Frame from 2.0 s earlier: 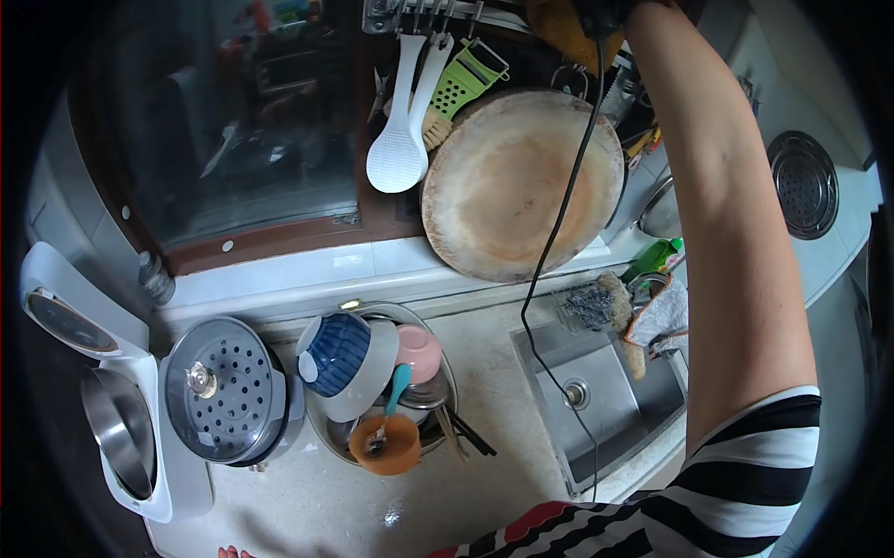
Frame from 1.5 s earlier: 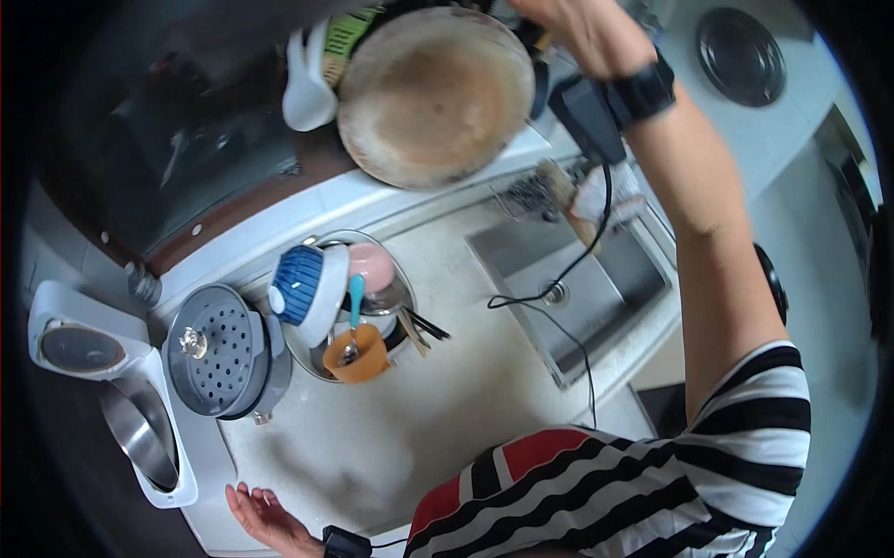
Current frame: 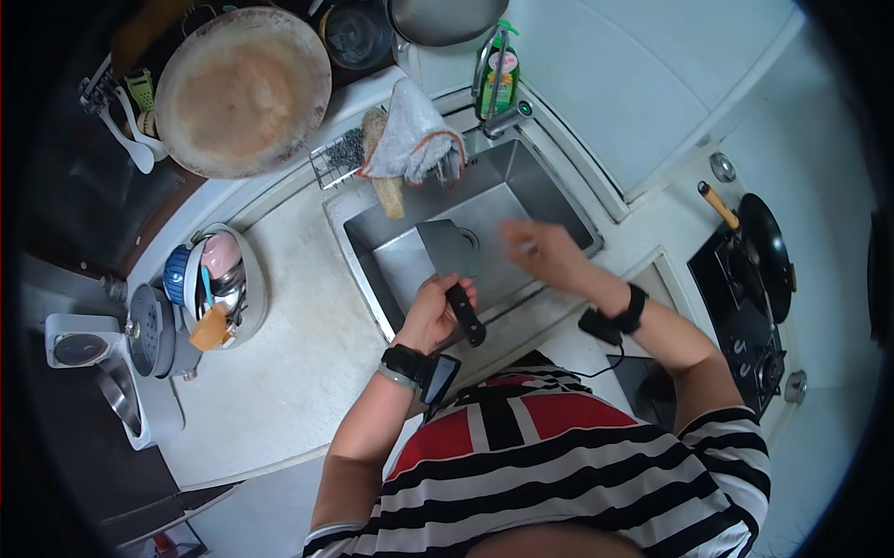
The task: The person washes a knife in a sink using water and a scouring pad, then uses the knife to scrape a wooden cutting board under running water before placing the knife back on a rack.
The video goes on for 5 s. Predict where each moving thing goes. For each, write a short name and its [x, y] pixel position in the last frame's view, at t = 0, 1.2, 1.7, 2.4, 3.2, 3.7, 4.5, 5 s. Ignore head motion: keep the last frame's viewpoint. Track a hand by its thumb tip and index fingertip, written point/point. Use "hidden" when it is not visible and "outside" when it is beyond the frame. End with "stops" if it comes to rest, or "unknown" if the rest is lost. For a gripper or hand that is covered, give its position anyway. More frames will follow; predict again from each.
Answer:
black-handled cleaver: [453, 265] [441, 200] [437, 203] [458, 224] [460, 230] [463, 234] [455, 223] [447, 230]
left hand: [453, 273]/[461, 276] [442, 204]/[446, 199] [447, 215]/[450, 216] [457, 241]/[455, 244] [448, 239]/[458, 252] [435, 247]/[461, 259] [463, 239]/[481, 240] [479, 243]/[492, 246]
right hand: [515, 253]/[501, 223] [488, 153]/[482, 147] [510, 106]/[502, 88] [532, 30]/[528, 42] [508, 26]/[502, 37] [490, 205]/[473, 207] [505, 253]/[504, 236] [493, 259]/[490, 254]

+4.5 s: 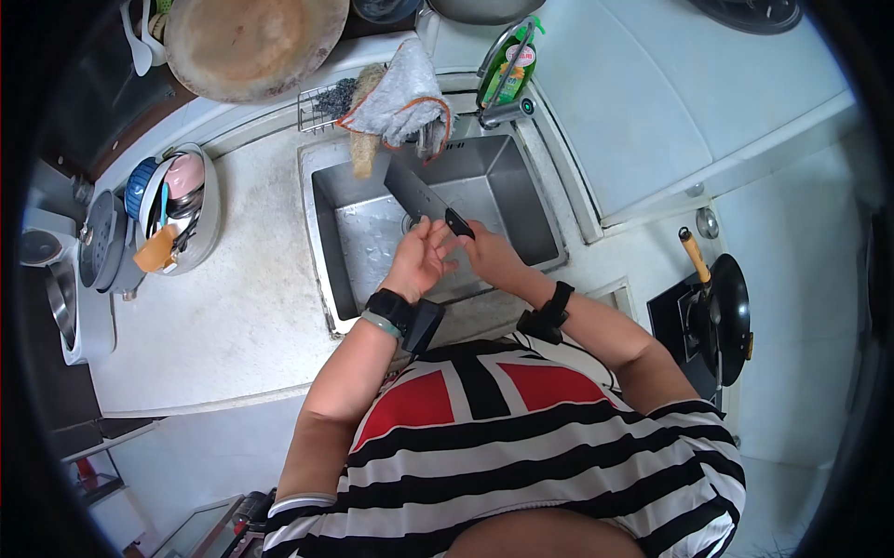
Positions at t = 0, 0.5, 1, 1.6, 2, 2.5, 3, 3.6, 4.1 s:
black-handled cleaver: [423, 198] [413, 203] [404, 208] [429, 209] [456, 224] [458, 215] [445, 217] stops
left hand: [427, 216]/[444, 222] [442, 225]/[454, 231] [432, 216]/[454, 225] [410, 218]/[421, 235] [423, 231]/[434, 252] [438, 227]/[456, 250] [448, 266]/[433, 254] [445, 266]/[434, 252] [439, 261]/[430, 247]
right hand: [465, 241]/[469, 225] [452, 244]/[450, 239] [449, 227]/[458, 235] [453, 234]/[437, 226] [454, 201]/[464, 163] [455, 213]/[453, 173] [455, 204]/[459, 175] [446, 192]/[449, 156] [438, 204]/[478, 144]

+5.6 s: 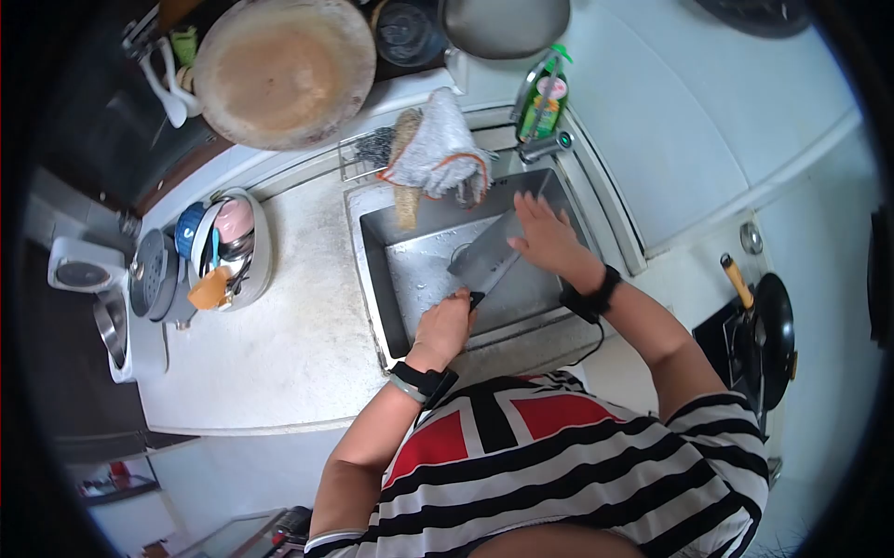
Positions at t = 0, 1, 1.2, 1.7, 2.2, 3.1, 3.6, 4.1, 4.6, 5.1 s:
black-handled cleaver: [489, 255] [435, 269] [433, 269] [455, 261] [530, 233] [508, 244] [488, 236] [497, 246] [488, 245] [470, 225]
steel wool scouring pad: [374, 146] [359, 153] [328, 138] [461, 219] [489, 248] [521, 214] [520, 215] [499, 200] [495, 174] [487, 195]
left hand: [472, 309]/[462, 294] [427, 319]/[420, 313] [428, 319]/[421, 310] [450, 308]/[441, 296] [490, 299]/[484, 282] [491, 291]/[489, 270] [476, 272]/[472, 281] [478, 272]/[470, 294] [472, 252]/[482, 258] [458, 217]/[461, 224]
right hand: [513, 237]/[522, 196] [366, 151]/[362, 140] [336, 143]/[334, 126] [482, 222]/[491, 200] [494, 256]/[495, 231] [516, 228]/[513, 211] [525, 222]/[528, 195] [501, 228]/[493, 208] [497, 153]/[492, 165] [492, 176]/[483, 185]

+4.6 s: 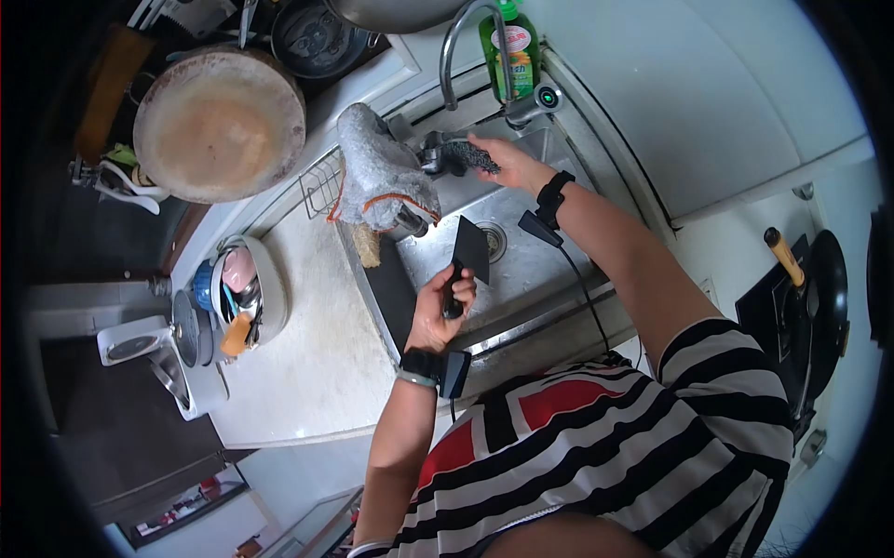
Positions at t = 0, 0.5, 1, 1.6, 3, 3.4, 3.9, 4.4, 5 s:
black-handled cleaver: [469, 255] [451, 229] [445, 233] [454, 219] [464, 229] [456, 237] [470, 235] [453, 230] [462, 238]
steel wool scouring pad: [475, 156] [463, 191] [462, 219] [441, 237] [460, 241] [482, 228] [510, 213] [518, 217] [496, 242]
left hand: [451, 267]/[464, 272] [436, 223]/[439, 232] [434, 231]/[439, 241] [419, 272]/[418, 293] [463, 316]/[438, 264] [465, 319]/[435, 265] [473, 271]/[467, 265] [453, 228]/[463, 229] [457, 297]/[446, 273]
right hand: [469, 133]/[467, 148] [460, 171]/[456, 180] [473, 190]/[470, 188] [435, 244]/[437, 219] [457, 247]/[453, 225] [450, 248]/[442, 229] [495, 201]/[488, 196] [527, 191]/[516, 197] [478, 231]/[482, 224]

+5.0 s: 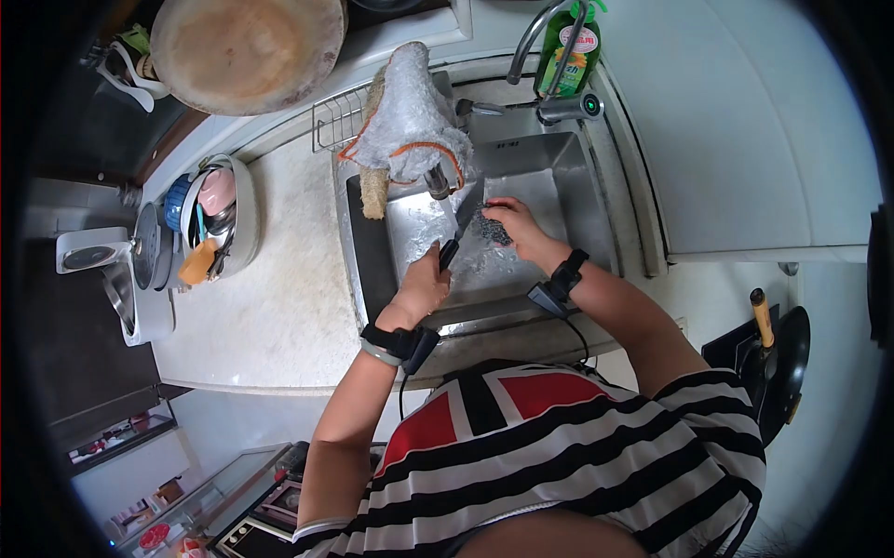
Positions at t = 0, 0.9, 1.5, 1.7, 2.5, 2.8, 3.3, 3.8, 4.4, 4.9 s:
black-handled cleaver: [467, 213] [471, 214] [471, 203] [466, 208] [459, 252] [443, 235] [463, 221] [456, 225] [428, 267] [418, 299]
steel wool scouring pad: [497, 227] [531, 214] [534, 213] [530, 210] [481, 221] [492, 206] [510, 153] [508, 144] [550, 236] [623, 288]
chrome faucet lever: [485, 109] [485, 109] [485, 109] [485, 109] [485, 109] [485, 109] [485, 109] [483, 109] [481, 135] hidden
left hand: [447, 273]/[440, 245] [448, 233]/[442, 235] [446, 234]/[455, 218] [444, 236]/[442, 212] [418, 270]/[422, 266] [429, 281]/[432, 263] [459, 235]/[452, 225] [462, 230]/[452, 217] [435, 266]/[425, 250] [402, 294]/[390, 277]
right hand: [484, 211]/[487, 206] [529, 201]/[530, 197] [533, 202]/[532, 195] [528, 199]/[526, 194] [486, 204]/[477, 201] [491, 194]/[488, 183] [500, 157]/[511, 127] [510, 150]/[498, 106] [546, 251]/[557, 203] [608, 306]/[630, 276]

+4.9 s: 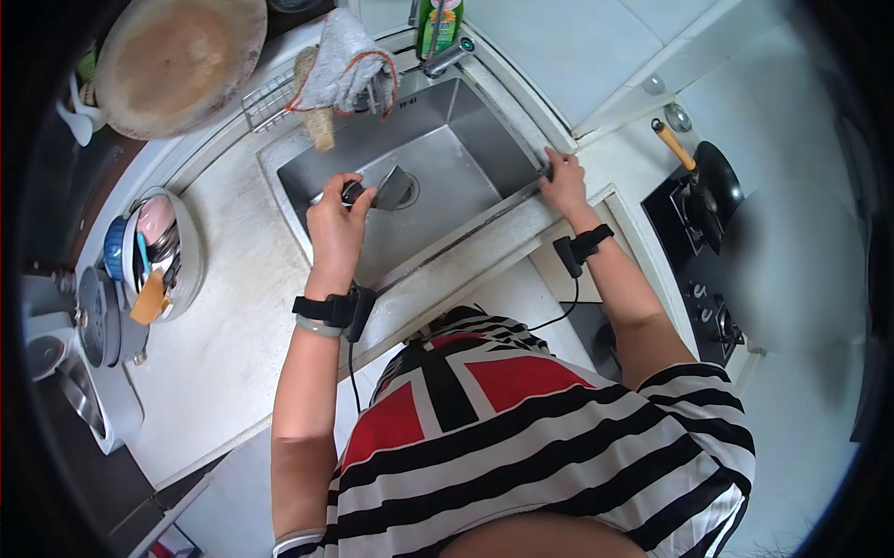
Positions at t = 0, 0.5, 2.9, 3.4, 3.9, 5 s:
steel wool scouring pad: [548, 170] [565, 184] [565, 184] [565, 184] [565, 184] hidden
left hand: [371, 190]/[357, 179] [365, 185]/[345, 194] unknown
right hand: [543, 181]/[548, 150] [423, 216]/[415, 190] unknown

